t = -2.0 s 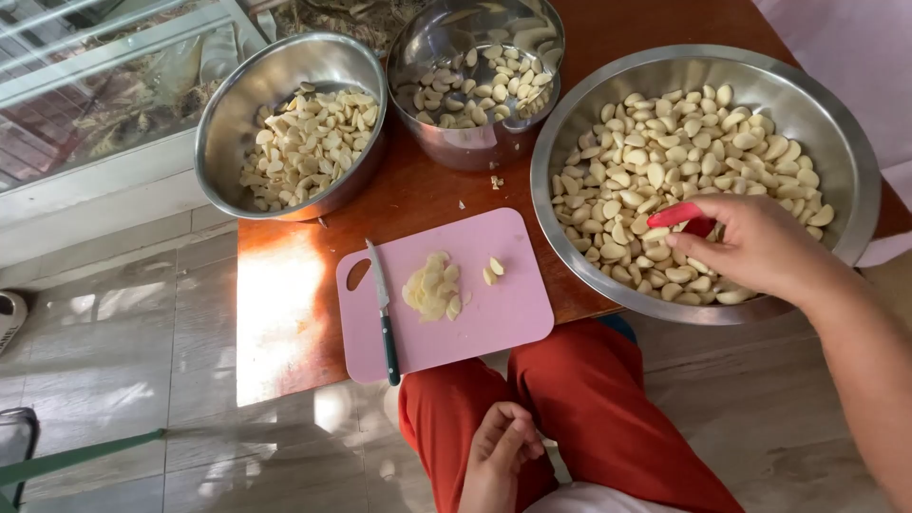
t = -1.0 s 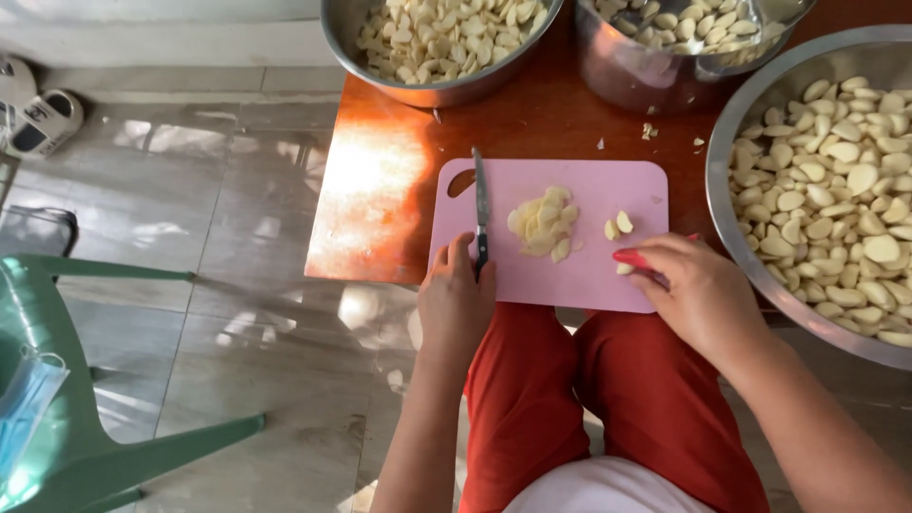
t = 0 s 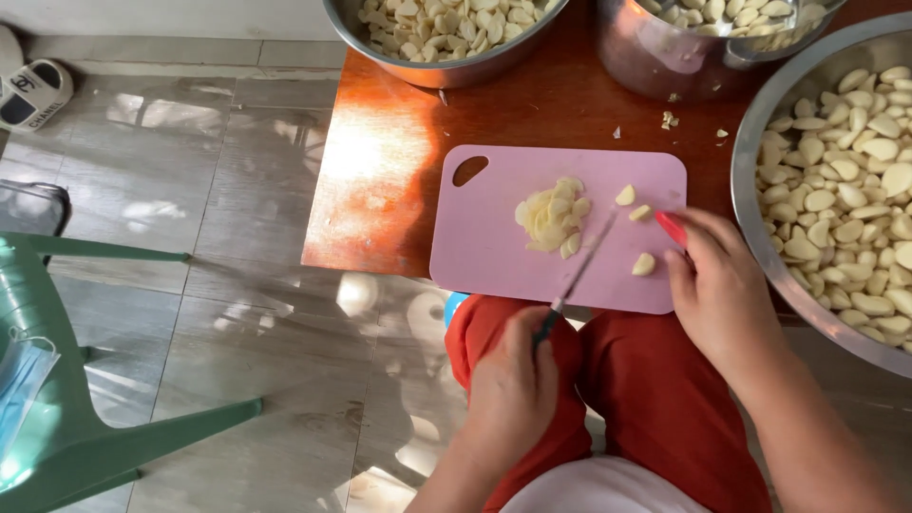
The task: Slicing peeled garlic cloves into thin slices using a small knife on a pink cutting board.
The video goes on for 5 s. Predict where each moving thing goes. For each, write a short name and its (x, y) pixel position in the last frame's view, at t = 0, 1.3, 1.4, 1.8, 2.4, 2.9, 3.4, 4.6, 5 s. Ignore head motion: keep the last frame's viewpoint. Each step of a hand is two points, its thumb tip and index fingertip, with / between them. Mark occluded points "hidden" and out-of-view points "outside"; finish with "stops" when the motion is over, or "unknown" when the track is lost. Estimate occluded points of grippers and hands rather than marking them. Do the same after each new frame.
small knife with dark green handle: (561, 299) (586, 312) (588, 312) (590, 310) (590, 304) (588, 305) (591, 309) (592, 305) (597, 298)
peeled garlic clove: (643, 264) (616, 262) stops
left hand: (540, 350)/(546, 319) (568, 371)/(569, 332) (568, 370)/(569, 333) (563, 392)/(572, 328) (569, 387)/(575, 318) (559, 383)/(571, 321) (566, 381)/(573, 326) (564, 384)/(576, 320) (571, 365)/(584, 310)
right hand: (674, 250)/(667, 211) (628, 266)/(632, 256) (627, 267)/(632, 257) (626, 262)/(633, 254) stops

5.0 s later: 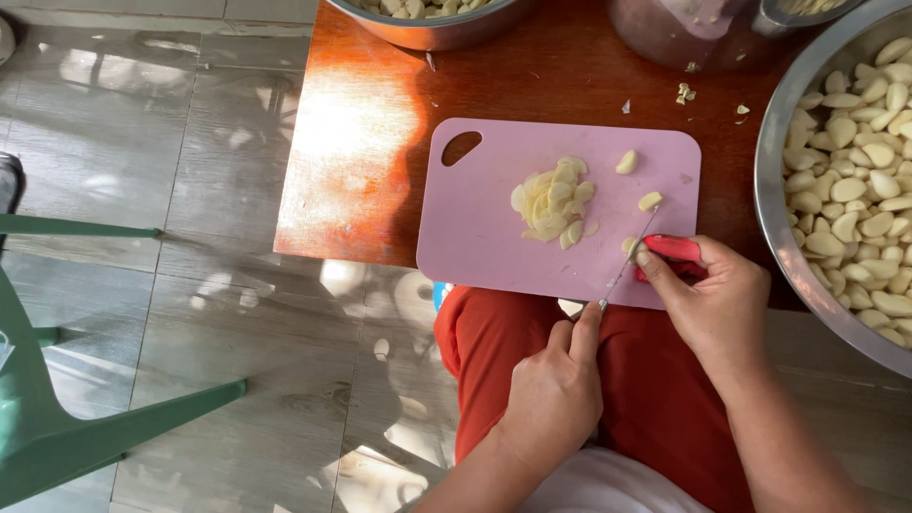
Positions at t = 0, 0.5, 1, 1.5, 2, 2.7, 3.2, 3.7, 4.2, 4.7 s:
left hand: (574, 364)/(592, 306) (569, 364)/(577, 312) (567, 377)/(581, 316) (562, 379)/(579, 320) (571, 371)/(586, 312) (574, 374)/(588, 310) (561, 373)/(580, 311) (570, 376)/(584, 318) (572, 366)/(588, 311) (564, 377)/(582, 318)

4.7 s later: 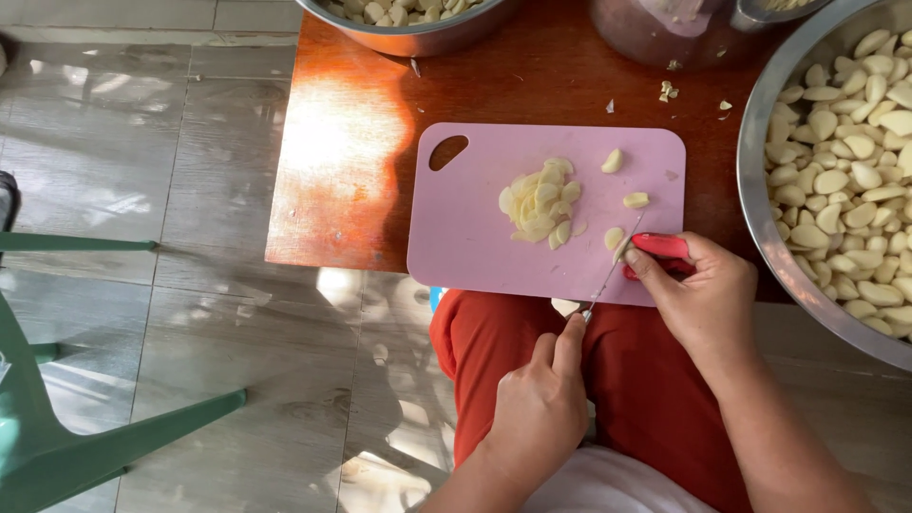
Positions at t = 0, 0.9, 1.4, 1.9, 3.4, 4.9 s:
left hand: (558, 377)/(573, 317) (571, 357)/(573, 315) (563, 374)/(577, 314) (565, 373)/(578, 312) (560, 375)/(572, 319) (573, 366)/(583, 304)

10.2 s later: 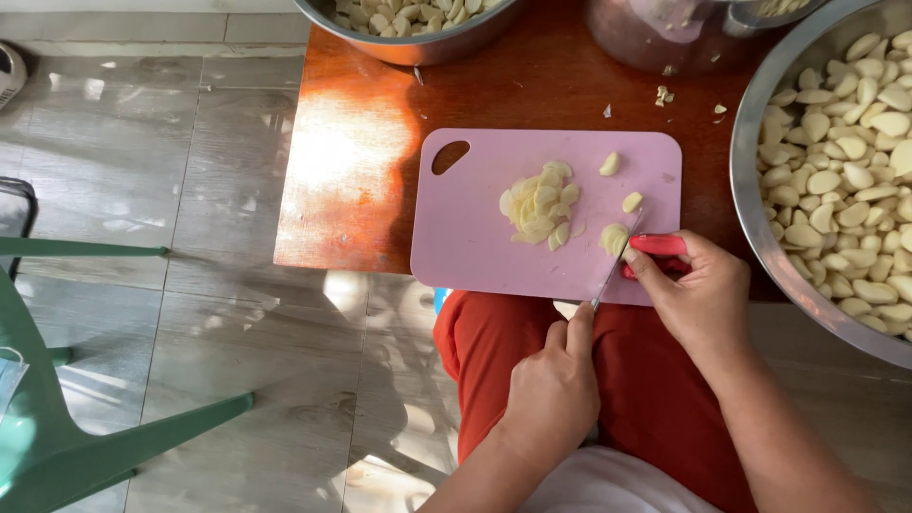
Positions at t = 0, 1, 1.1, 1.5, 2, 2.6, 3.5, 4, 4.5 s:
small knife with dark green handle: (598, 295) (551, 295) (548, 296) (545, 299) (544, 298) (555, 297) (557, 302) (576, 302) (581, 302)
peeled garlic clove: (626, 248) (622, 250) (616, 250) (533, 94) hidden hidden hidden hidden hidden
peeled garlic clove: (610, 164) (610, 164) (610, 164) (610, 164) (603, 171) (620, 227) (614, 238) (614, 255) (618, 259)
left hand: (576, 370)/(582, 309) (525, 330)/(542, 313) (520, 334)/(541, 315) (514, 341)/(529, 314) (519, 341)/(531, 313) (539, 342)/(546, 309) (540, 354)/(543, 319) (559, 352)/(563, 318) (565, 356)/(566, 318)
right hand: (627, 250)/(635, 243) (625, 262)/(625, 239) (622, 264)/(620, 246) (544, 70)/(541, 107) (633, 183)/(600, 158) (621, 230)/(617, 210) (615, 246)/(626, 230) (617, 267)/(625, 246) (618, 264)/(629, 252)

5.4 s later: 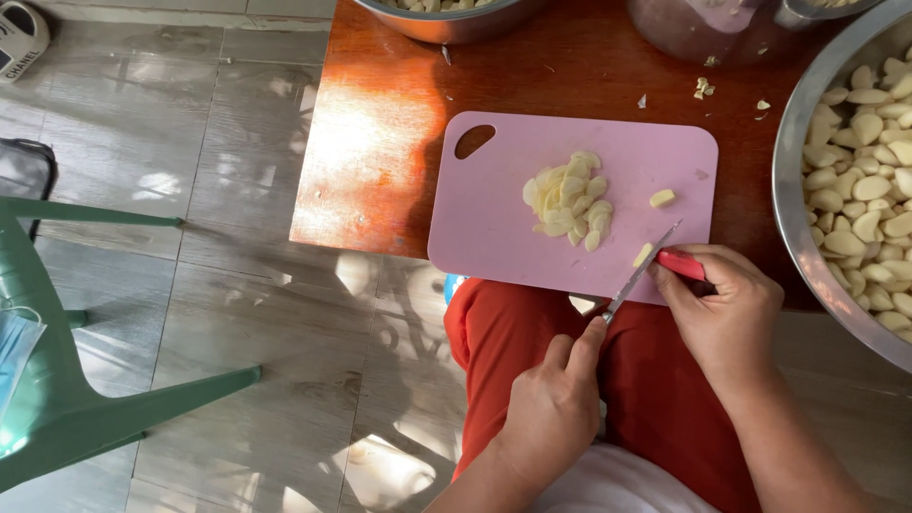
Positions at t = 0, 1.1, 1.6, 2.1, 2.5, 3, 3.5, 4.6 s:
peeled garlic clove: (650, 261) (650, 256) (655, 257) (654, 260) (653, 260) (654, 256) (667, 241) (666, 243)
right hand: (657, 263)/(666, 256) (647, 262)/(663, 254) (656, 262)/(668, 258) (660, 264)/(670, 256) (660, 264)/(666, 257) (651, 263)/(666, 257) (657, 263)/(669, 257) (658, 265)/(685, 262)

